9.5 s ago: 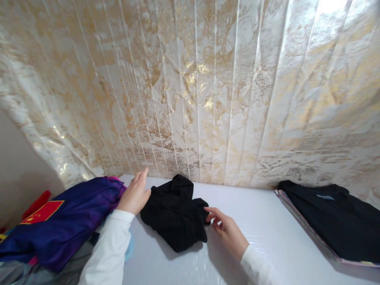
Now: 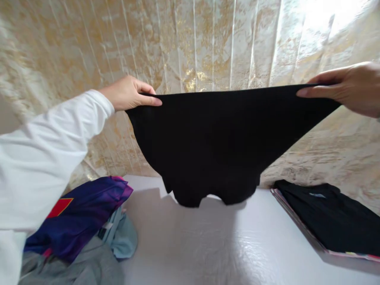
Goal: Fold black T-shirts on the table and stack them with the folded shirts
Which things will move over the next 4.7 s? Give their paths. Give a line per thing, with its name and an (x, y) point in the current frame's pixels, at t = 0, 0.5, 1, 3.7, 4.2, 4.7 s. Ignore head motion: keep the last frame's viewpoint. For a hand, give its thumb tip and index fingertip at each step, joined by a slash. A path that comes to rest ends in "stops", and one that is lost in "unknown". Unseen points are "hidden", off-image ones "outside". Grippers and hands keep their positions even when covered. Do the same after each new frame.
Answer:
black T-shirt: (211, 142) (212, 239) (210, 238) (210, 238) (210, 238) (210, 233)
left hand: (162, 102)/(153, 104) outside outside unknown

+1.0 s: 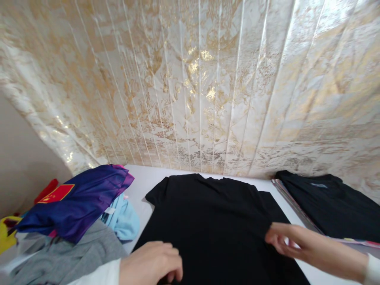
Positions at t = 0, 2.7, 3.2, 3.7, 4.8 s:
black T-shirt: (214, 227) (214, 227) (214, 227) (209, 220) (212, 216)
right hand: (276, 251)/(269, 251) (216, 221)/(205, 205) (211, 215)/(202, 199) (227, 176)/(224, 173) (228, 178)/(227, 176)

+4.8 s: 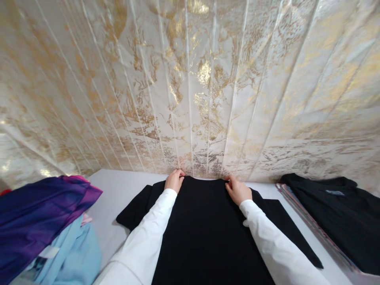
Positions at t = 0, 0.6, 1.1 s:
black T-shirt: (207, 241) (208, 268) (208, 268)
left hand: (184, 176)/(184, 176) (173, 207)/(172, 193) (170, 237)/(171, 211)
right hand: (226, 184)/(224, 181) (236, 217)/(237, 198) (258, 260)/(247, 228)

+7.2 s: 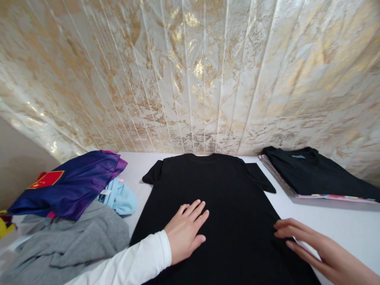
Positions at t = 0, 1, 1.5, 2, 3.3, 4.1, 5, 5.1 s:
black T-shirt: (209, 210) (209, 210) (209, 210) (209, 210) (205, 192) (206, 196) (200, 191) (200, 190)
left hand: (206, 237)/(212, 214) outside unknown
right hand: (283, 238)/(271, 226) (255, 197)/(245, 189) (257, 196)/(246, 190) (255, 198)/(245, 188) (220, 156)/(222, 158) (224, 157)/(225, 158) (258, 169)/(254, 167) (261, 166)/(259, 165)

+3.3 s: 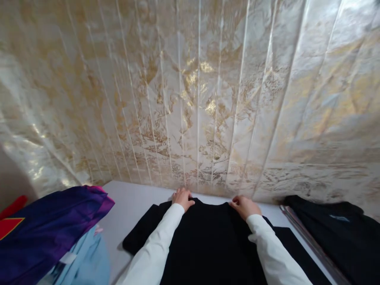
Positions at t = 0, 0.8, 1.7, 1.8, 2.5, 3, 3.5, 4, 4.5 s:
black T-shirt: (211, 253) (212, 263) (204, 251) (204, 250) (206, 253) (215, 255) (218, 254) (223, 258) (217, 261)
left hand: (193, 197)/(190, 195) (191, 196)/(192, 194) (271, 237)/(260, 217) (276, 243)/(260, 216) (288, 248)/(266, 218) (176, 201)/(181, 193) (156, 203)/(154, 204) (140, 205)/(136, 203) (179, 226)/(185, 214)
right hand: (231, 201)/(234, 203) (237, 203)/(237, 203) (285, 228)/(280, 226) (289, 226)/(287, 224) (304, 221)/(300, 220) (219, 212)/(212, 208) (175, 218)/(176, 203) unknown

